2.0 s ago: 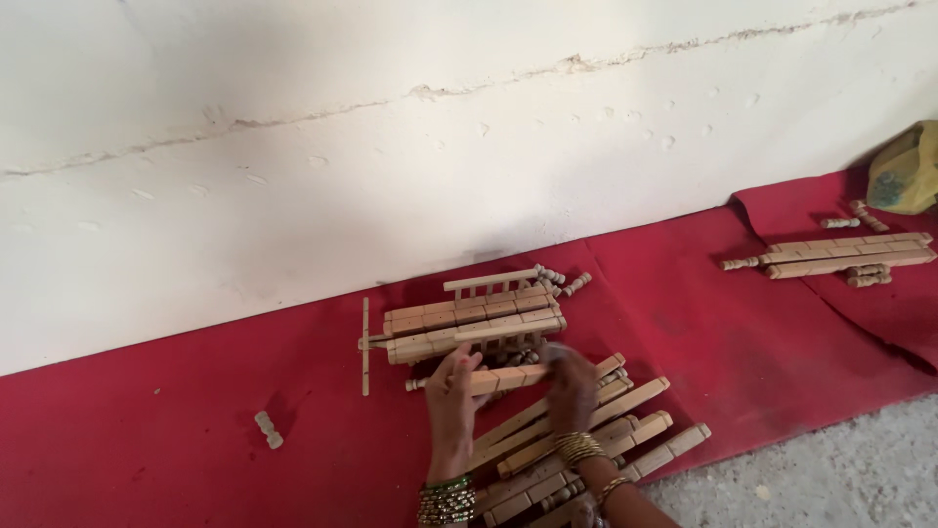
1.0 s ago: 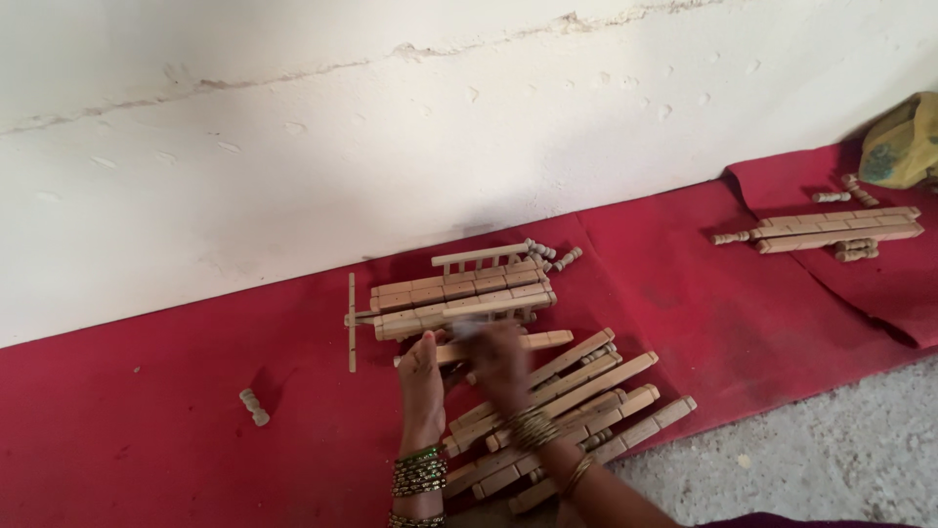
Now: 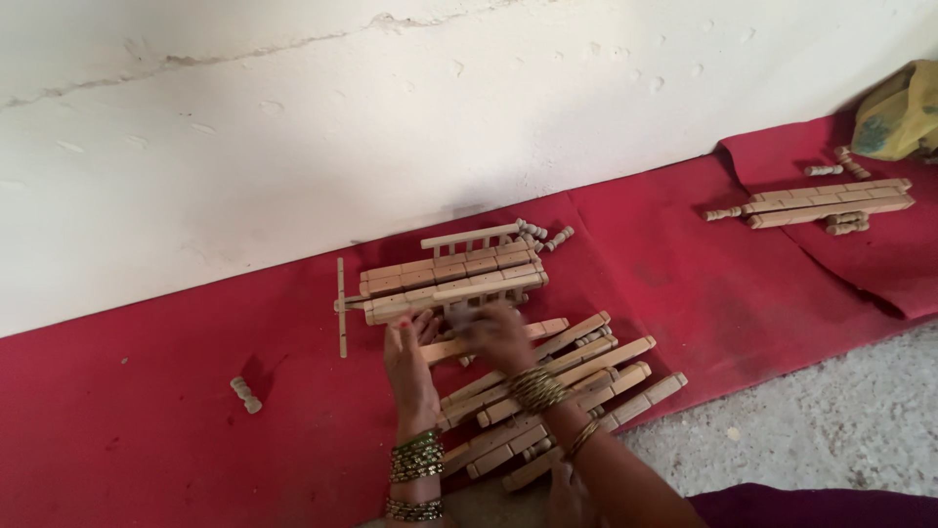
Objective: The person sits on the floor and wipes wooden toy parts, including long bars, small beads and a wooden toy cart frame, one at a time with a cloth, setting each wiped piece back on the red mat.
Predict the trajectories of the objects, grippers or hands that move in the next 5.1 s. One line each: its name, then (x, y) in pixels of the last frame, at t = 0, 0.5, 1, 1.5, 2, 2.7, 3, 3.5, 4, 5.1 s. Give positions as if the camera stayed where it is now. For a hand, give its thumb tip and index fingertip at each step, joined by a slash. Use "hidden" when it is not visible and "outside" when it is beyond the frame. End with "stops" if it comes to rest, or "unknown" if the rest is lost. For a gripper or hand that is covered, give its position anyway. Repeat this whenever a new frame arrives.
grooved wooden bar: (494, 340) (495, 338) (497, 344) (497, 341) (500, 342) (496, 335) (495, 329) (432, 289) (472, 267) (472, 267)
small grey-white cloth: (463, 314) (474, 311) (535, 310) (431, 341) (535, 316) (526, 317) (573, 322) stops
left hand: (404, 320)/(416, 311) (415, 315)/(427, 303) (414, 326)/(422, 331) (414, 316)/(414, 292) (434, 338)/(439, 346) (428, 332)/(440, 341) (401, 324)/(422, 341) (343, 307)/(369, 314) (383, 328)/(387, 328) (472, 349)/(467, 352)
right hand: (464, 332)/(471, 324) (468, 327)/(478, 317) (541, 311)/(541, 309) (427, 358)/(425, 347) (549, 317)/(547, 310) (518, 328)/(527, 323) (573, 323)/(586, 311) (579, 315)/(583, 309) stops

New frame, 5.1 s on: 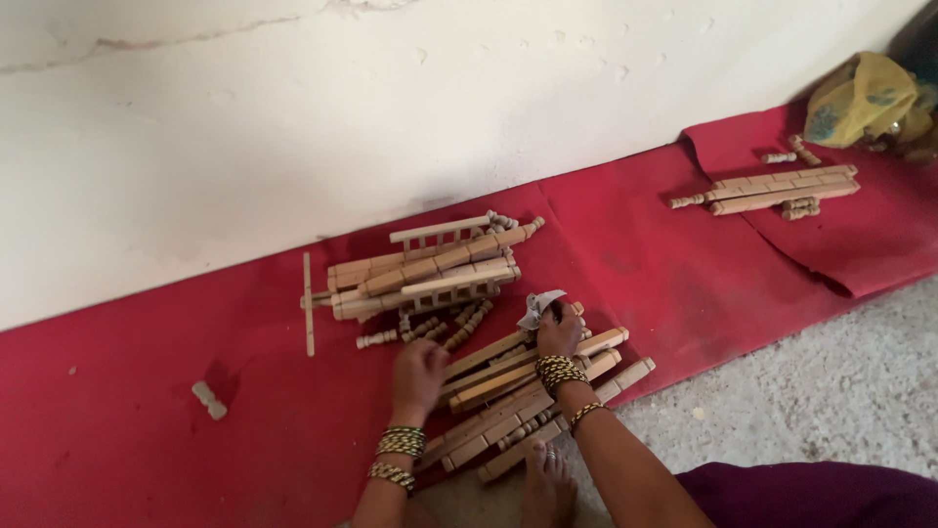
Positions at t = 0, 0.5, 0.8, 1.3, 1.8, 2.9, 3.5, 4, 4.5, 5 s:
grooved wooden bar: (447, 260) (447, 260) (447, 260) (444, 264) (420, 272) stops
grooved wooden bar: (500, 346) (495, 345) (492, 343) (485, 348) (487, 334) (464, 328) (458, 327) (459, 328) (472, 334) (463, 340)
small grey-white cloth: (539, 308) (533, 303) (536, 290) (527, 247) (536, 266) (433, 302) (495, 309) (479, 314) (421, 313) (515, 324)
left hand: (445, 343)/(441, 346) (441, 371)/(430, 357) (436, 369)/(416, 373) (439, 384)/(426, 380) (413, 354)/(426, 353) (393, 282)/(398, 332) (386, 304)/(393, 309) (389, 299)/(410, 291) (399, 292)/(425, 282) (400, 308)/(400, 303)
right hand: (548, 301)/(552, 297) (541, 296)/(544, 292) (546, 275)/(544, 269) (528, 239)/(523, 226) (548, 256)/(537, 248) (431, 313)/(430, 308) (505, 314)/(498, 308) (469, 335)/(485, 304) (438, 313)/(440, 300) (522, 314)/(533, 320)

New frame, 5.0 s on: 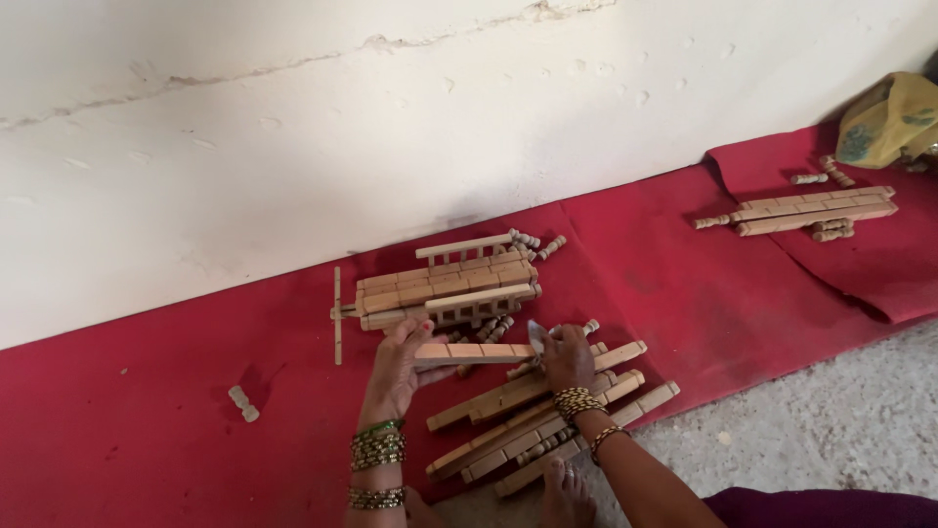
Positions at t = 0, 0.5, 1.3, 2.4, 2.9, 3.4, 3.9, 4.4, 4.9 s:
small grey-white cloth: (538, 342) (453, 347) (477, 345) (496, 333) (519, 337) (456, 336) (480, 328) (519, 338) (449, 345)
left hand: (426, 322)/(426, 318) (419, 330)/(427, 327) (438, 321)/(452, 340) (445, 314)/(458, 319) (426, 307)/(448, 316) (430, 312)/(455, 336) (423, 310)/(439, 311) (430, 324)/(443, 321) (427, 320)/(442, 323)
right hand: (546, 333)/(556, 338) (457, 334)/(468, 338) (493, 319)/(482, 328) (507, 308)/(509, 303) (526, 315)/(531, 309) (455, 321)/(465, 307) (478, 328)/(496, 305) (532, 319)/(539, 315) (456, 327)/(461, 310)

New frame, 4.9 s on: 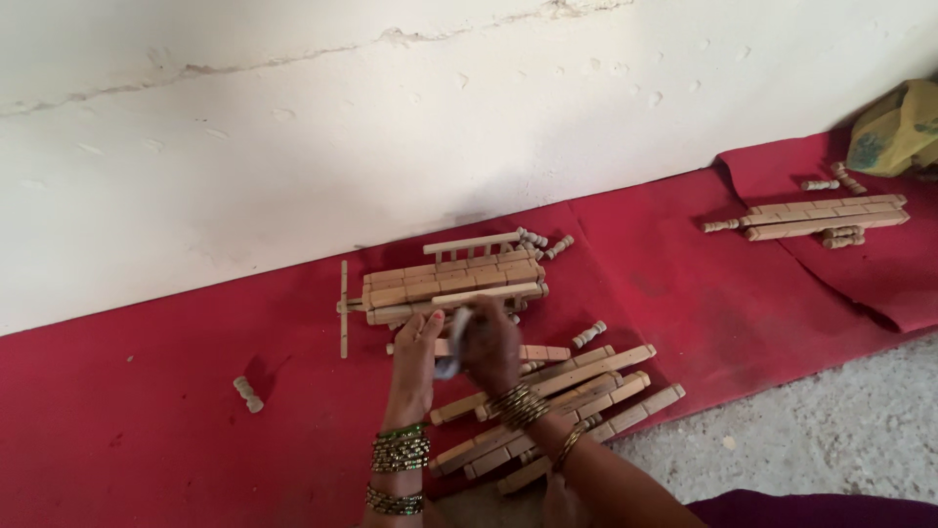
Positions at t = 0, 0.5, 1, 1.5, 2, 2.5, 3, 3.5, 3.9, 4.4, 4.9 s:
small grey-white cloth: (454, 342) (475, 325) (540, 340) (472, 345) (458, 343) (445, 338) (447, 332) (529, 337) (448, 341) (479, 332) (548, 343)
left hand: (434, 316)/(448, 320) (447, 315)/(459, 323) (441, 314)/(453, 326) (418, 321)/(438, 331) (451, 317)/(468, 333) (436, 326)/(451, 343) (427, 312)/(450, 329) (411, 311)/(434, 330) (416, 309)/(432, 329) (412, 311)/(434, 330) (415, 313)/(431, 321)
right hand: (462, 323)/(467, 307) (492, 295)/(492, 290) (549, 328)/(563, 306) (487, 323)/(490, 308) (471, 305)/(473, 296) (442, 359)/(448, 329) (477, 320)/(474, 301) (540, 334)/(534, 331) (455, 339)/(455, 345) (481, 341)/(482, 333) (550, 344)/(549, 337)

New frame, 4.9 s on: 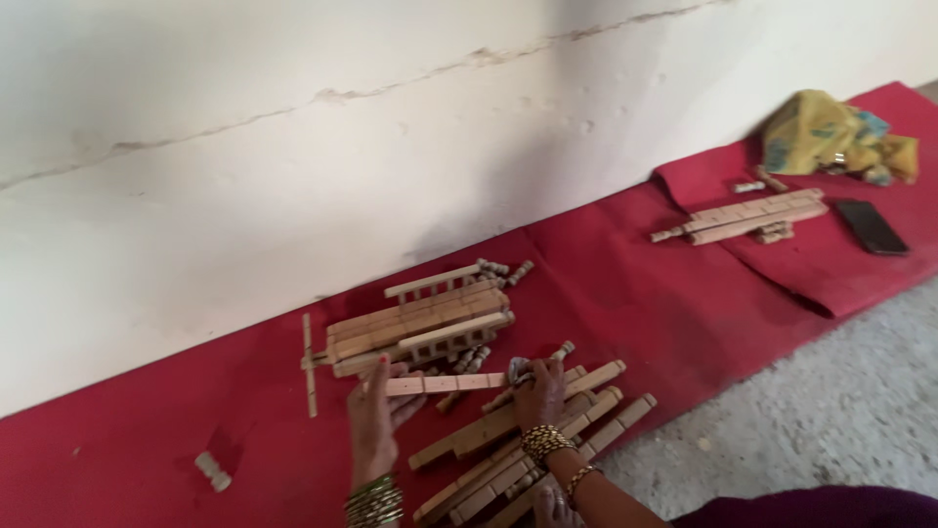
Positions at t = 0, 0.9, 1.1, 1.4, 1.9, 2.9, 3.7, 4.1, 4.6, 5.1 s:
grooved wooden bar: (457, 383) (447, 336) (450, 334) (422, 341) (437, 321) (415, 340) (433, 334) (412, 335) (433, 326) (420, 322)
small grey-white cloth: (519, 371) (398, 362) (380, 370) (522, 272) (481, 277) (460, 292) (459, 303) (485, 278) (415, 325) (531, 245)
left hand: (380, 360)/(399, 366) (336, 376)/(367, 360) (329, 375)/(353, 366) (299, 374)/(339, 360) (365, 366)/(379, 351) (298, 373)/(334, 354) (307, 373)/(329, 337) (272, 386)/(343, 362) (295, 381)/(306, 383) (304, 360)/(329, 346)
right hand: (521, 372)/(520, 365) (400, 359)/(397, 353) (386, 386)/(389, 362) (537, 264)/(529, 255) (479, 312)/(468, 316) (470, 302)/(455, 288) (455, 319)/(447, 324) (493, 285)/(479, 283) (443, 346)/(436, 346) (542, 251)/(536, 253)

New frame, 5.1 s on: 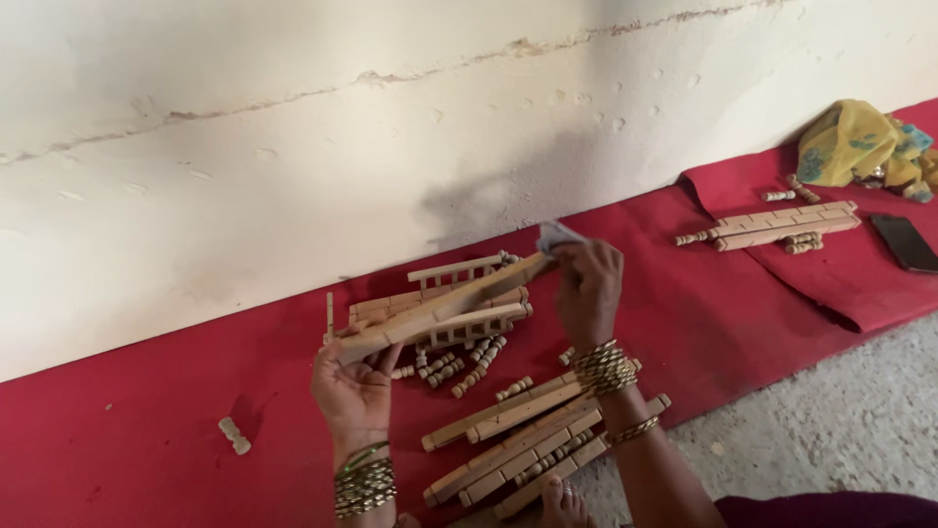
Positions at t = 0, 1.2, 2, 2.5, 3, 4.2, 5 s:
grooved wooden bar: (444, 308) (438, 322) (415, 324) (437, 328) (430, 328) (434, 324) (425, 329)
small grey-white cloth: (558, 239) (554, 249) (392, 346) (390, 353) (380, 354) (541, 255) (446, 298)
left hand: (331, 336)/(355, 325) (291, 342)/(342, 343) (307, 349)/(370, 315) (325, 347)/(402, 318) (311, 355)/(393, 316) (344, 336)/(400, 316) (345, 347)/(370, 333)
right hand: (569, 246)/(563, 247) (558, 254)/(558, 241) (415, 342)/(394, 347) (390, 346)/(385, 343) (401, 354)/(386, 349) (549, 252)/(544, 244) (462, 299)/(451, 300)

